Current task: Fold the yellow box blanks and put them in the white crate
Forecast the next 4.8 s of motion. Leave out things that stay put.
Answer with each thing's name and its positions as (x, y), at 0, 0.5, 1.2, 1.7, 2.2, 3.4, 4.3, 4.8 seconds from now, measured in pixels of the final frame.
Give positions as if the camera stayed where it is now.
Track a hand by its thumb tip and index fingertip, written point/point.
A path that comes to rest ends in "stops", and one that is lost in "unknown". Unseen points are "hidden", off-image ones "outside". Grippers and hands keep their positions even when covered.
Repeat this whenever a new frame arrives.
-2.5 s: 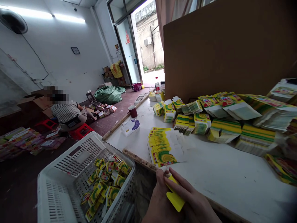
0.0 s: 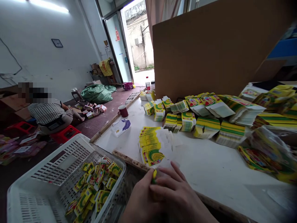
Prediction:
yellow box blank: (155, 176) (171, 183) (162, 179) (160, 179) hidden hidden hidden hidden
yellow box blank: (157, 156) (157, 156) (157, 156) (157, 156) (156, 158) (138, 183) (146, 180) (154, 173)
left hand: (170, 205)/(160, 168) (169, 200)/(165, 171) (166, 191)/(160, 171) (168, 191)/(160, 170) (123, 164)/(129, 160) (128, 174)/(137, 174) unknown
right hand: (163, 197)/(152, 185) (180, 170)/(158, 169) (166, 184)/(162, 162) (168, 185)/(160, 164) (163, 162)/(161, 159) (150, 207)/(154, 199) (150, 196)/(153, 181) (161, 173)/(163, 183)

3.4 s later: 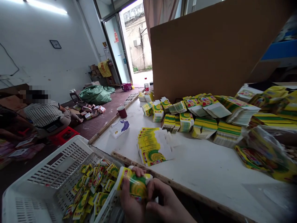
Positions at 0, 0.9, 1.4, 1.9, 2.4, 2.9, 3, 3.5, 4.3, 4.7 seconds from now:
yellow box blank: (135, 184) (144, 181) (152, 173) (156, 173) (172, 186) (158, 179) (158, 177) (155, 182) (152, 172) (112, 164)
right hand: (148, 208)/(152, 200) (148, 197)/(151, 182) (159, 173)/(161, 183) (164, 177)/(157, 171) (165, 177)/(159, 164) (163, 182)/(152, 170) (163, 182)/(154, 168) (163, 191)/(154, 173) (160, 169)/(154, 155) (162, 160)/(162, 155)

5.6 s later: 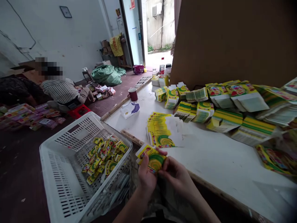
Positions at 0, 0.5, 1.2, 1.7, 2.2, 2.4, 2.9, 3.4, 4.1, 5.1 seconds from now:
yellow box blank: (151, 159) (155, 158) (164, 152) (159, 154) (166, 162) (180, 162) (174, 160) (174, 163) (167, 161) (170, 166)
left hand: (145, 152)/(155, 150) (152, 156)/(160, 152) (158, 153)/(164, 150) (154, 150)/(157, 149) (177, 181)/(170, 152) (180, 181)/(168, 153) (176, 177)/(164, 151) (174, 178)/(170, 160) (169, 171)/(168, 157) (170, 179)/(169, 160)
right hand: (160, 170)/(167, 172) (162, 167)/(169, 168) (173, 162)/(168, 153) (166, 161)/(164, 166) (172, 172)/(167, 156) (188, 159)/(187, 152) (188, 157)/(171, 157) (175, 158)/(168, 158) (173, 164)/(168, 154) (172, 174)/(167, 162)

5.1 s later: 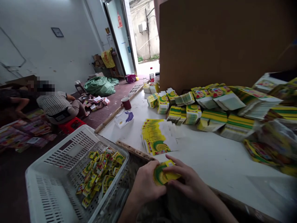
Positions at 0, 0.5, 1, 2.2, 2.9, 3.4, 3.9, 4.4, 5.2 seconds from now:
yellow box blank: (166, 172) (102, 150) hidden hidden hidden hidden hidden hidden hidden
yellow box blank: (161, 146) (160, 147) (150, 159) (170, 167) (164, 176) (165, 178) (167, 172) (165, 164) (165, 164)
left hand: (167, 186)/(165, 166) (117, 154)/(127, 147) (140, 161)/(145, 154) (170, 185)/(161, 158) (166, 185)/(165, 164) (174, 182)/(164, 159) (170, 186)/(166, 167) (164, 176)/(160, 157) (164, 174)/(156, 155)
right hand: (169, 181)/(163, 168) (167, 151)/(166, 146) (161, 168)/(165, 168) (179, 158)/(179, 150) (168, 172)/(163, 165) (168, 178)/(160, 161) (172, 180)/(165, 171) (170, 160)/(168, 147) (172, 165)/(168, 149)

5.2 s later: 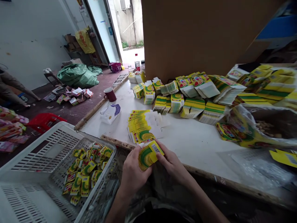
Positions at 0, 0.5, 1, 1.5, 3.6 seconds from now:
yellow box blank: (149, 154) (95, 151) hidden hidden hidden
yellow box blank: (146, 136) (146, 136) (145, 136) (126, 163) (146, 163)
left hand: (150, 163)/(141, 146) (97, 154)/(103, 142) (122, 147)/(125, 144) (118, 158)/(128, 156) (153, 165)/(147, 149)
right hand: (156, 154)/(153, 139) (156, 142)/(153, 139) (154, 140)/(152, 138) (138, 183)/(141, 176) (152, 162)/(144, 150)

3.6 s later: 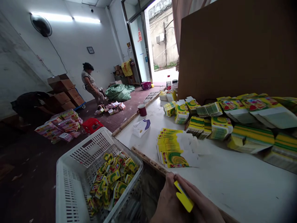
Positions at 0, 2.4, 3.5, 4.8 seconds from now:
yellow box blank: (178, 159) (166, 180) (184, 191) (183, 193)
right hand: (189, 198)/(179, 178) (174, 194)/(177, 191) (192, 202)/(185, 186) (189, 194)/(179, 177)

